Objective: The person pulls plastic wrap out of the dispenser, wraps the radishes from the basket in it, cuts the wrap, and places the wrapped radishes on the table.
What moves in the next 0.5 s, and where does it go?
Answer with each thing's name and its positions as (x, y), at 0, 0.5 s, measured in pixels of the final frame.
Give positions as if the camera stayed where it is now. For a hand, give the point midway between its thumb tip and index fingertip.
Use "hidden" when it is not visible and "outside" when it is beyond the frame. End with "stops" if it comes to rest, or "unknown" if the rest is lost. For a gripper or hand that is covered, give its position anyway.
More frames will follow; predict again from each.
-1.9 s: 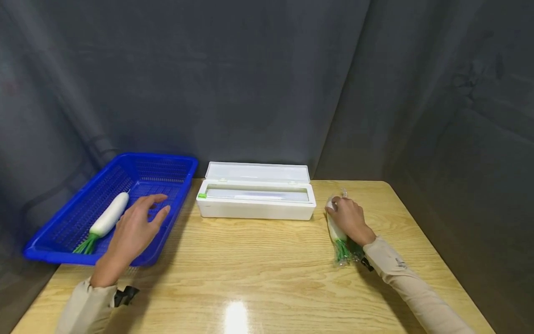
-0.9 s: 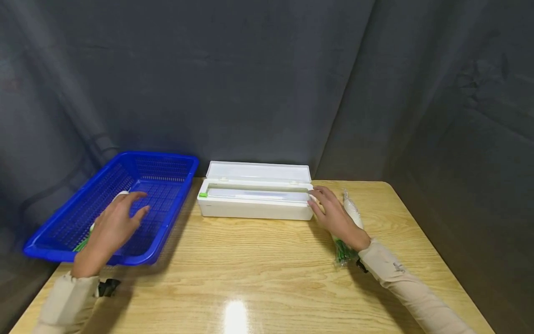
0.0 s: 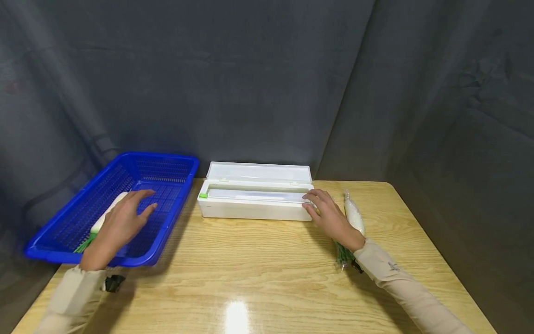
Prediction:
left hand: (154, 200) (178, 200)

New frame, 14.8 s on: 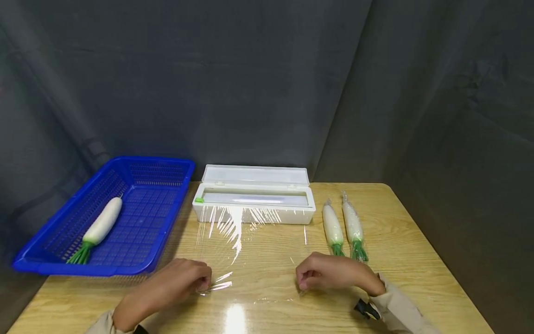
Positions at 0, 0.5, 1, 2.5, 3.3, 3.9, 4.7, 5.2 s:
left hand: (200, 288) (202, 297) (207, 302) (218, 254) (164, 211) (138, 199) (114, 195) (106, 194)
right hand: (305, 293) (300, 291) (299, 285) (306, 222) (311, 208) stops

